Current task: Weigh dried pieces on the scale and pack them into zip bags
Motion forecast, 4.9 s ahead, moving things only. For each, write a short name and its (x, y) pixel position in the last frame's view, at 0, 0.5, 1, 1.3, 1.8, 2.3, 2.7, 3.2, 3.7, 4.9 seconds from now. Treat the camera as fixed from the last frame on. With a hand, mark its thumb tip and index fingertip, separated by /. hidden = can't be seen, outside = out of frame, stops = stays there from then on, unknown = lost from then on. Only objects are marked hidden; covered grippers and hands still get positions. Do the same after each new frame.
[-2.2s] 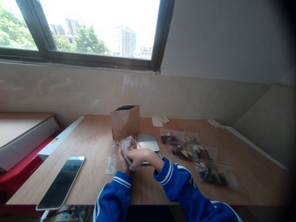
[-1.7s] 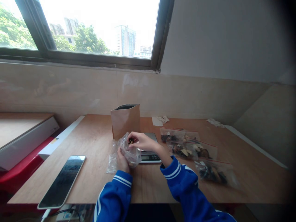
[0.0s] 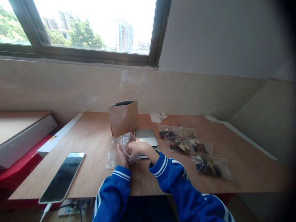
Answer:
clear zip bag with red seal: hidden (127, 148) (127, 146) (127, 146) (127, 145) (130, 149) (142, 151) (146, 152) (118, 148) (126, 153)
clear zip bag with red seal: (179, 146) (179, 146) (179, 146) (179, 146) (179, 146) (179, 146) (179, 146) (179, 146) (180, 146) (149, 158)
small dark dried piece: hidden hidden (123, 125) (125, 98) hidden hidden hidden hidden hidden hidden
right hand: (131, 160)/(130, 158) (132, 166)/(133, 161) (124, 124)/(125, 127) (125, 94)/(124, 100) (124, 101)/(124, 104) (131, 128)/(131, 127) (151, 136)/(149, 131) (156, 161)/(155, 158) (180, 136)/(179, 136) (149, 158)/(146, 160)

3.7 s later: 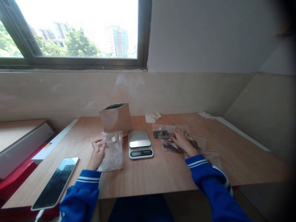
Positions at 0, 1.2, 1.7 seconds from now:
clear zip bag with red seal: (174, 145) (136, 158) (135, 159)
left hand: (107, 143)/(102, 142) (135, 154)/(139, 158) (133, 154)/(136, 162)
right hand: (173, 134)/(172, 135) (137, 157)/(135, 160) (134, 160)/(137, 168)

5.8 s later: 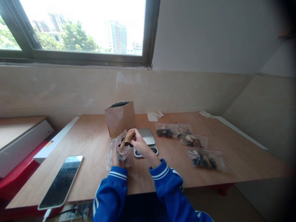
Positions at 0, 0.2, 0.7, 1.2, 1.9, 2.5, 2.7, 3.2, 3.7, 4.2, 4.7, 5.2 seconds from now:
bunch of tan and dark dried slices: (128, 139) (132, 124) (121, 100) hidden hidden hidden hidden hidden hidden hidden hidden hidden
pale dried slice with dark edge: hidden hidden hidden hidden hidden hidden hidden (130, 153) (127, 146) (132, 114) (121, 104) hidden
right hand: (129, 141)/(129, 134) (133, 123)/(136, 117) (123, 100)/(120, 95) unknown

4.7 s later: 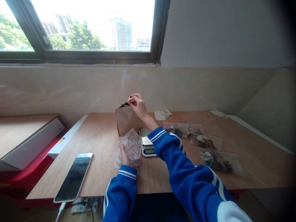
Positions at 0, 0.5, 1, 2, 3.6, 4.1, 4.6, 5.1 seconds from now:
clear zip bag with red seal: (131, 146) (131, 146) (136, 149) (137, 147) (130, 149) stops
clear zip bag with red seal: (220, 163) (220, 163) (220, 163) (220, 163) (198, 145) (172, 160) (166, 151) (167, 159)
left hand: (123, 144)/(127, 140) (123, 144)/(127, 139) (130, 143)/(130, 138) (128, 137)/(126, 141) (164, 160)/(162, 150) (164, 162)/(156, 157) (162, 160)/(155, 160) (167, 169)/(165, 163)
right hand: (129, 101)/(129, 102) (132, 106)/(134, 105) (148, 126)/(148, 123) (185, 146)/(186, 159) (201, 153)/(195, 150) (191, 149)/(185, 157) (171, 153)/(167, 165) (163, 155)/(163, 165)

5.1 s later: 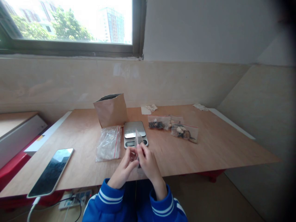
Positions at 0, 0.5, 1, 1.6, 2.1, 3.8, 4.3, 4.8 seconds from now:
clear zip bag with red seal: (138, 150) (136, 151) (134, 153) (134, 152) (136, 151) hidden hidden (113, 139)
handful of brown and black dried pieces: hidden hidden hidden (133, 152) (133, 149) (116, 138) (114, 139) (115, 130)
left hand: (139, 159)/(139, 153) (134, 150)/(136, 154) (134, 149)/(134, 154) (125, 149)/(122, 158) (126, 146)/(136, 145) unknown
right hand: (138, 147)/(138, 156) (135, 152)/(134, 156) (132, 156)/(133, 163) (147, 147)/(150, 156) (153, 146)/(154, 154) (113, 147)/(110, 135) (111, 146)/(111, 137) (110, 135)/(109, 125)

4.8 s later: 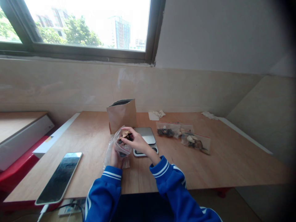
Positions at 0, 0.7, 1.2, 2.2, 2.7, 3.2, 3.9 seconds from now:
handful of brown and black dried pieces: (127, 136) (118, 94) (119, 100) hidden hidden hidden hidden
small black dried piece: hidden (120, 156) (121, 156) (120, 156) (121, 149) (122, 139) hidden
right hand: (123, 140)/(122, 130) (117, 94)/(116, 84) (119, 104)/(116, 95) (121, 128)/(116, 135) unknown

